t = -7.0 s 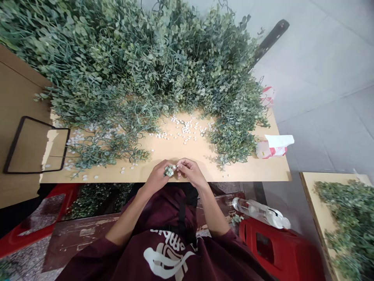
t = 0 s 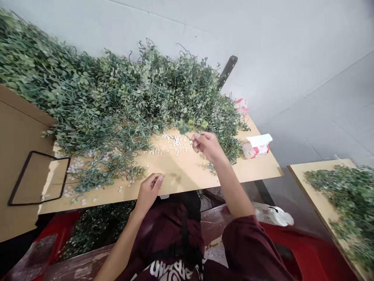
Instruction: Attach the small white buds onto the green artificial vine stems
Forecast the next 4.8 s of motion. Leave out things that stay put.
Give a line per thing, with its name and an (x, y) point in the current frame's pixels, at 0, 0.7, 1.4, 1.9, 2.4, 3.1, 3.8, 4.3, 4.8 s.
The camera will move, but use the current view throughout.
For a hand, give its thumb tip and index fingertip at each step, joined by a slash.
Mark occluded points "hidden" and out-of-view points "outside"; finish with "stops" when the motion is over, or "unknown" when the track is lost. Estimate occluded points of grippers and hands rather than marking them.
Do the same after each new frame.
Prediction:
green artificial vine sprig: (192, 127) (174, 180) (160, 192) (162, 189) (161, 192) stops
left hand: (162, 177)/(165, 179) (171, 187)/(171, 185) (158, 176)/(158, 172) (161, 171)/(165, 168) (165, 174)/(166, 182) (166, 176)/(167, 184) stops
right hand: (194, 134)/(193, 141) (174, 186)/(173, 193) (175, 178)/(173, 172) (178, 156)/(177, 156) (171, 167)/(170, 170) (167, 172)/(167, 175) stops

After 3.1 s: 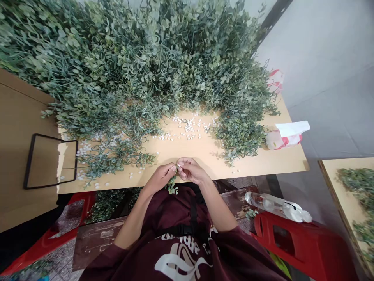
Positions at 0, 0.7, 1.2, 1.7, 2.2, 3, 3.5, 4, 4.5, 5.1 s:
green artificial vine sprig: (172, 183) (173, 182) (173, 182) (174, 184) (173, 183) (164, 163) (165, 163) (166, 164) (169, 163) (169, 167)
small white bud: hidden hidden hidden hidden hidden (189, 137) (188, 150) (176, 159) (178, 159) (180, 160)
left hand: (177, 168)/(179, 175) (178, 167)/(180, 174) (178, 167)/(181, 173) (178, 168)/(180, 174) (176, 165)/(177, 174) (167, 162)/(160, 162) (170, 162)/(160, 164) (169, 165)/(159, 161) (175, 164)/(175, 158) (173, 164)/(174, 165)
right hand: (179, 163)/(179, 166) (178, 163)/(179, 165) (178, 163)/(179, 166) (178, 165)/(178, 168) (178, 165)/(178, 164) (189, 140)/(187, 137) (186, 148)/(187, 149) (176, 159)/(176, 159) (178, 160)/(178, 160) (181, 159)/(179, 157)

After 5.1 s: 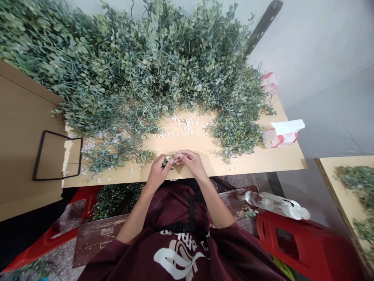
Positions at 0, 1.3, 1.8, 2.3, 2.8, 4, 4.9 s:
small white bud: hidden hidden hidden hidden hidden (189, 135) (182, 161)
right hand: (179, 155)/(177, 154) (175, 158)/(175, 161) (175, 158)/(174, 160) (175, 157)/(174, 160) (175, 158)/(174, 159) (188, 138)/(186, 133) (182, 161)/(180, 160)

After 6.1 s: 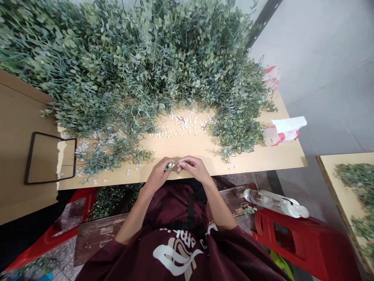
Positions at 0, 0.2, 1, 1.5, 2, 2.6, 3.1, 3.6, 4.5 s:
green artificial vine sprig: (169, 166) (169, 166) (168, 167) (169, 167) (169, 167) (168, 168) (168, 166) (168, 166) (213, 186)
left hand: (173, 166)/(175, 163) (173, 166)/(175, 165) (172, 166)/(175, 165) (171, 166)/(175, 164) (171, 167)/(175, 165) (171, 167)/(176, 165) (170, 166)/(174, 164) (170, 166)/(173, 164) (194, 189)/(199, 175)
right hand: (181, 164)/(178, 163) (180, 165)/(179, 163) (179, 163)/(177, 163) (178, 162)/(176, 163) (177, 163)/(176, 165) (176, 163)/(176, 167) (176, 163)/(175, 163) (175, 165)/(174, 164) (228, 183)/(227, 186)

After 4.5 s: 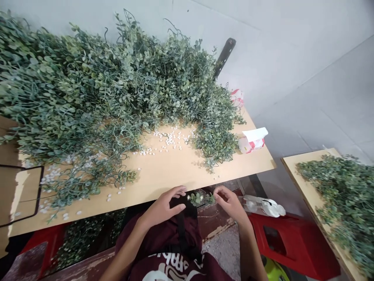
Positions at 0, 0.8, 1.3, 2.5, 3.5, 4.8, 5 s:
green artificial vine sprig: hidden hidden (189, 85) (167, 184) (160, 185) (159, 197) (158, 198)
small white bud: hidden hidden hidden hidden (181, 150) (163, 176) (163, 177)
left hand: (183, 205)/(186, 189) (148, 179)/(152, 175) (146, 180)/(151, 175) (167, 190)/(168, 188) (155, 176)/(161, 174) (162, 181)/(167, 186) (162, 181)/(166, 187)
right hand: (214, 194)/(214, 197) (179, 101)/(175, 97) (191, 75)/(190, 79) (166, 183)/(166, 182) (181, 151)/(179, 153) (162, 176)/(163, 179) (161, 176)/(164, 180)

